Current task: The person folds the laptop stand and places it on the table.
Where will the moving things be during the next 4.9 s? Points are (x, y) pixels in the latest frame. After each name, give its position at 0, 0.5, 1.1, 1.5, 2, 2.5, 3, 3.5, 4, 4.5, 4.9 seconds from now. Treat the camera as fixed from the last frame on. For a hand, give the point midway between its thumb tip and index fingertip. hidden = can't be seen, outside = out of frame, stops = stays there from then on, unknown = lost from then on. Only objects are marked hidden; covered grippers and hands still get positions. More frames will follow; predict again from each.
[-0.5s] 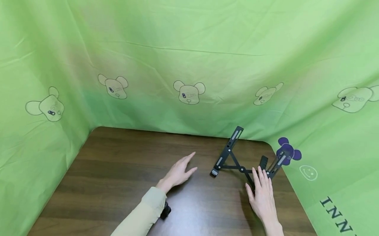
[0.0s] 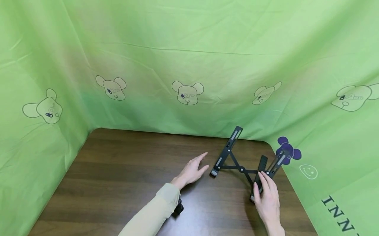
black folding laptop stand: (242, 169) (242, 169) (241, 169) (239, 171) (233, 171) (224, 171) (219, 171) (214, 172) (206, 170) (200, 170) (199, 168)
left hand: (218, 158) (225, 161) (231, 158) (228, 158) (222, 164) (212, 165) (207, 168) (202, 169) (193, 167) (187, 166) (186, 167)
right hand: (268, 178) (279, 180) (276, 183) (274, 183) (269, 180) (260, 178) (254, 177) (249, 177) (241, 174) (234, 172) (231, 171)

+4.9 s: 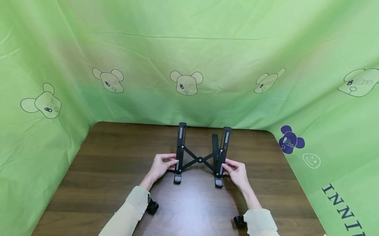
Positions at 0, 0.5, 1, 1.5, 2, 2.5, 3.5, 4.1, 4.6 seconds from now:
black folding laptop stand: (200, 160) (199, 158) (198, 157) (198, 156) (196, 156) (195, 154) (191, 152) (189, 151) (188, 151)
right hand: (233, 163) (231, 163) (229, 163) (227, 163) (224, 163) (221, 163) (213, 163) (208, 163) (205, 163)

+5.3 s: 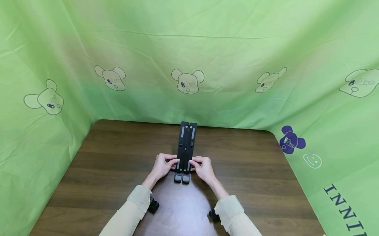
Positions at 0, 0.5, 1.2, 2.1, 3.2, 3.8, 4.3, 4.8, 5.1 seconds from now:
left hand: (189, 159) (189, 158) (187, 158) (185, 169) (186, 174) (186, 174) (184, 169) (189, 162) (189, 161)
right hand: (199, 161) (198, 161) (203, 156) (208, 125) (204, 126) (205, 126) stops

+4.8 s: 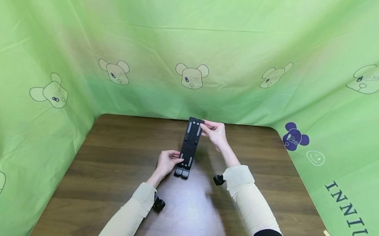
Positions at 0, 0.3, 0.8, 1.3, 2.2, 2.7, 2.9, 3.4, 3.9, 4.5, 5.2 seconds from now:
left hand: (192, 157) (192, 157) (191, 155) (190, 153) (190, 150) (190, 148) (190, 147) (179, 151) (178, 154) (178, 151) (177, 146)
right hand: (211, 123) (212, 123) (212, 123) (213, 124) (217, 126) (218, 127) (218, 128) (217, 126) (216, 128) (218, 131) (216, 134)

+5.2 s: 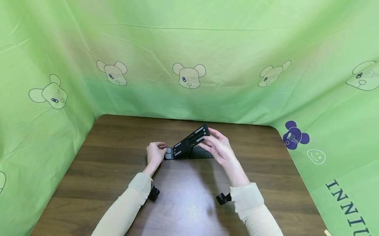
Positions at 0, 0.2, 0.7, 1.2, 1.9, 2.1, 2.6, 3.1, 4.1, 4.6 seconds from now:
left hand: (176, 146) (176, 145) (176, 142) (176, 142) (175, 146) (175, 145) (176, 142) (177, 137) (185, 154) (187, 154)
right hand: (214, 133) (215, 134) (215, 135) (211, 138) (215, 134) (215, 135) (213, 139) (208, 141) (211, 166) (210, 169)

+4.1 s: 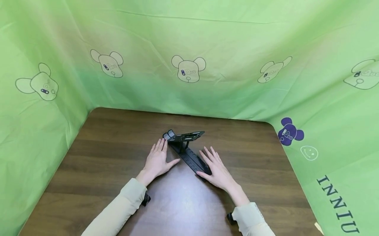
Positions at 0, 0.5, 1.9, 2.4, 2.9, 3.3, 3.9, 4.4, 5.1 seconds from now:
left hand: (183, 149) (185, 150) (190, 150) (191, 149) (190, 149) (190, 151) (191, 168) unknown
right hand: (208, 161) (207, 165) (201, 170) (199, 172) (196, 173) (198, 170) (199, 169) (198, 169) (205, 154)

